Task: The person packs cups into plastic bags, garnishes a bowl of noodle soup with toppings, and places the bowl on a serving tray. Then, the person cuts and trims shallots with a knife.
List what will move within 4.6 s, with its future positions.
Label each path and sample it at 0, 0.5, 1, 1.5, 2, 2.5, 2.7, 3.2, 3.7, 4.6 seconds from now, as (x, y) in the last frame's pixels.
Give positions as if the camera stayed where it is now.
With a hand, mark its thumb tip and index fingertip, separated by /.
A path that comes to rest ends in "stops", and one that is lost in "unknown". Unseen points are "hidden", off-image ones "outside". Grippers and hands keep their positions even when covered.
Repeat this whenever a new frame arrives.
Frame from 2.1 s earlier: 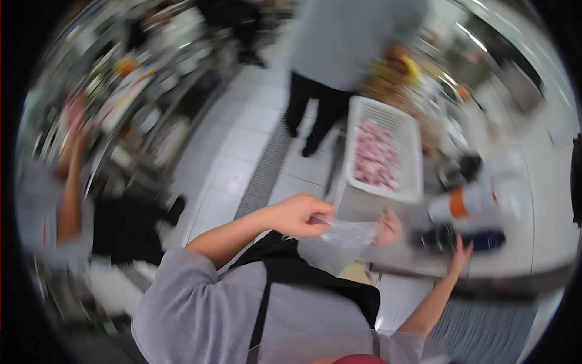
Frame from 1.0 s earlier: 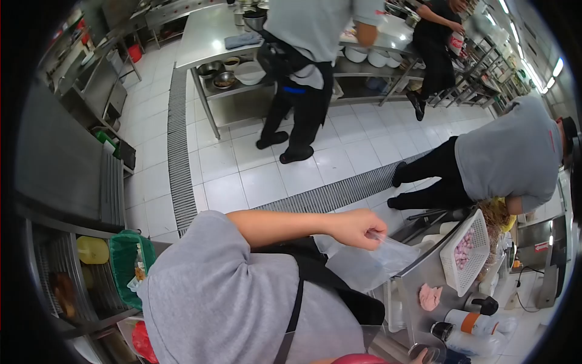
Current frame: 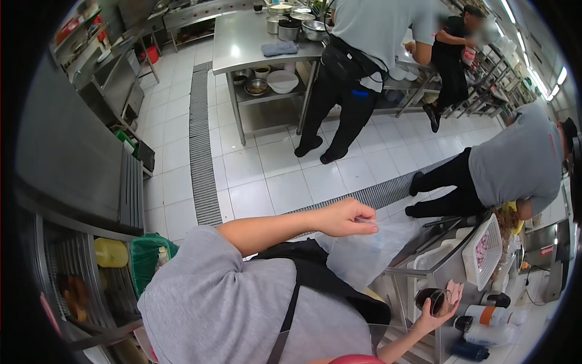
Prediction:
clear cup of dark drink: (431, 301) (426, 304) (437, 267) (462, 252) (465, 253) (462, 215) (458, 205) (442, 194) (444, 193) (465, 286)
clear plastic bag: (366, 252) (375, 262) (382, 234) (427, 228) (444, 241) (441, 239) (437, 238) (427, 236) (440, 242) (460, 252)
left hand: (373, 229)/(366, 229) (383, 239)/(378, 240) (382, 203)/(380, 203) (428, 202)/(425, 203) (449, 220)/(445, 220) (443, 220)/(438, 220) (439, 219)/(433, 219) (427, 219)/(422, 219) unknown
right hand: (430, 298)/(460, 298) (424, 302)/(456, 301) (434, 267)/(465, 262) (461, 257)/(485, 245) (464, 256)/(484, 242) (463, 219)/(480, 204) (459, 210)/(476, 193) (447, 199)/(463, 181) (447, 199)/(465, 182) (468, 287)/(488, 283)

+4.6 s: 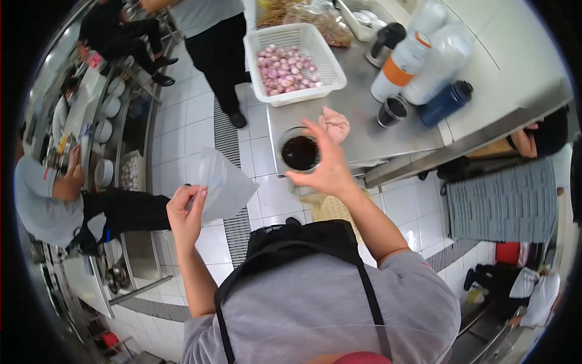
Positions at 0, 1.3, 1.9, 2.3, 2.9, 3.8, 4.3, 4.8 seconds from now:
clear cup of dark drink: (300, 152) (128, 245) (113, 313) (113, 322) (174, 341) (379, 227) (361, 112) (292, 120)
clear plastic bag: (221, 186) (151, 306) (148, 359) (151, 360) (171, 363) (318, 273) (291, 249) (257, 217)
left hand: (203, 190)/(201, 189) (144, 310)/(144, 309) outside outside (155, 362)/(158, 360) (302, 274)/(298, 270) (284, 251)/(281, 250) (253, 217)/(250, 215)
right hand: (290, 171)/(304, 119) (134, 258)/(109, 229) (118, 320)/(100, 306) (119, 328)/(100, 315) (180, 348)/(159, 330) (369, 237)/(394, 201) (347, 119)/(373, 89) (281, 130)/(303, 92)

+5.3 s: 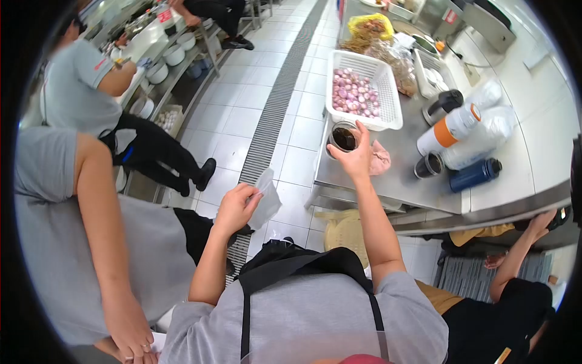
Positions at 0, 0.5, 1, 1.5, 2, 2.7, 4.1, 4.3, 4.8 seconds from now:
clear cup of dark drink: (344, 138) (422, 190) (456, 177) (449, 163) stops
clear plastic bag: (264, 199) (331, 188) (398, 219) (399, 205) (397, 205) (413, 182) (427, 162) (436, 162) (437, 165)
clear plastic bag: hidden hidden hidden hidden hidden (391, 191) (412, 186) (412, 186) (427, 195)
pink cloth: (379, 158) (379, 158) (379, 158) (379, 158) (388, 175) (448, 195) stops
left hand: (261, 195)/(257, 193) (330, 197)/(328, 194) (392, 228)/(390, 225) (394, 209)/(394, 206) (390, 207)/(389, 207) (430, 182)/(426, 184) (413, 152)/(412, 147) (424, 161)/(426, 151) (446, 171)/(450, 159)
right hand: (331, 144)/(358, 120) (413, 191)/(440, 176) (450, 177)/(469, 169) (459, 171)/(477, 169) (391, 181)/(394, 174) (437, 186)/(438, 178) (433, 179)/(435, 178) (437, 176)/(449, 167) (445, 178)/(448, 171)

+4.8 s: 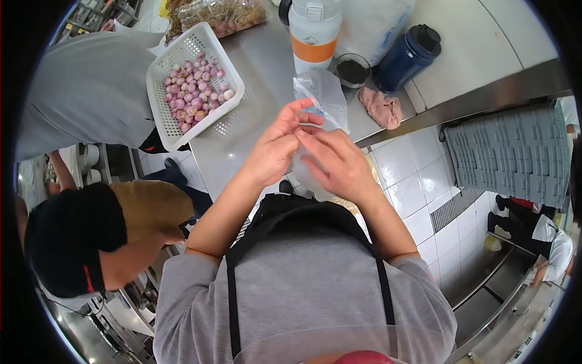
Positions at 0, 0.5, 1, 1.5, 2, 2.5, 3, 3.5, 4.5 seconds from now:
clear cup of dark drink: (320, 98) (320, 98) (320, 98) (320, 98) (313, 86) (310, 79) (310, 79) (311, 79) (314, 54)
clear plastic bag: (321, 96) (321, 96) (321, 96) (321, 97) (313, 85) (307, 74) (307, 74) (309, 71) (312, 50)
clear plastic bag: (311, 173) (364, 189) (361, 174) (334, 156) (328, 151) (336, 163) (316, 160) (350, 175) (350, 137)
white bottle with orange band: (314, 35) (314, 35) (314, 35) (272, 19) stops
left hand: (305, 135)/(313, 100) (360, 153)/(372, 134) (305, 58)/(252, 30) (298, 24)/(246, 5) (272, 53)/(283, 40) (276, 83)/(268, 73) (327, 112)/(329, 109) (316, 97)/(289, 77) (324, 82)/(338, 85)
right hand: (313, 146)/(306, 138) (364, 143)/(365, 135) (341, 130)/(355, 100) (323, 115)/(334, 97) (309, 97)/(321, 84) (319, 114)/(332, 108) (358, 138)/(357, 141) (366, 147)/(367, 150) (381, 91)/(376, 88)

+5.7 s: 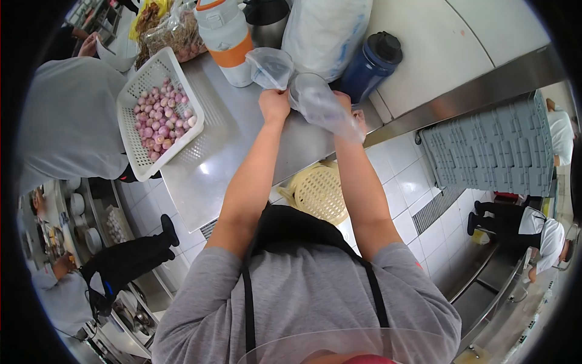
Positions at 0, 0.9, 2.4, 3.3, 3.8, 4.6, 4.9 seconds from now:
clear cup of dark drink: (308, 92) (304, 95) (297, 99) (297, 99) (297, 99) (297, 99) hidden
clear plastic bag: (326, 107) (316, 95) (309, 94) (309, 94) (309, 94) (309, 94) hidden
pink cloth: (359, 121) (359, 121) (329, 118) (333, 129) (333, 129) hidden hidden
left hand: (288, 87)/(284, 91) (303, 111)/(284, 87) (218, 210)/(211, 201) (167, 228)/(165, 220) (187, 183)/(185, 181) (151, 198)/(151, 201) (139, 198)/(140, 201)
right hand: (321, 86)/(319, 89) (342, 103)/(346, 96) (341, 121)/(341, 108) (184, 231)/(176, 228) (233, 202)/(233, 192) (172, 109)/(178, 93) (96, 56)/(98, 50)

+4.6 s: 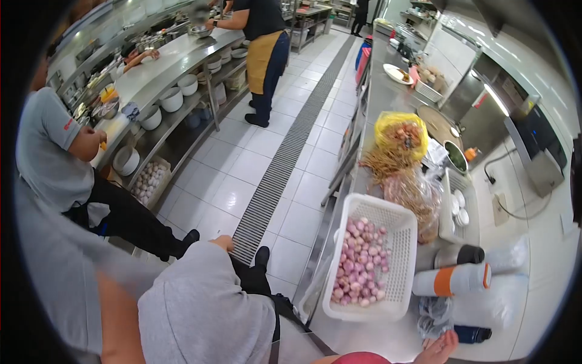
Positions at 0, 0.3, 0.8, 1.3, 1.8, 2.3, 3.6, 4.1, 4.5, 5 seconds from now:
left hand: (231, 245)/(226, 244) (214, 224)/(210, 223) (241, 148)/(239, 149) (261, 110)/(259, 113) (348, 64)/(348, 65) (386, 71)/(386, 73) (301, 51)/(299, 52) (322, 26)/(321, 26) (326, 26)/(325, 26) (303, 20)/(302, 19)
right hand: (444, 336)/(451, 331) (442, 205)/(445, 197) (385, 90)/(386, 76) (378, 40)/(378, 33) (381, 68)/(383, 68) (376, 53)/(375, 54) (353, 14)/(352, 14) (347, 17)/(347, 18) (346, 22)/(346, 22) (323, 6)/(322, 8)

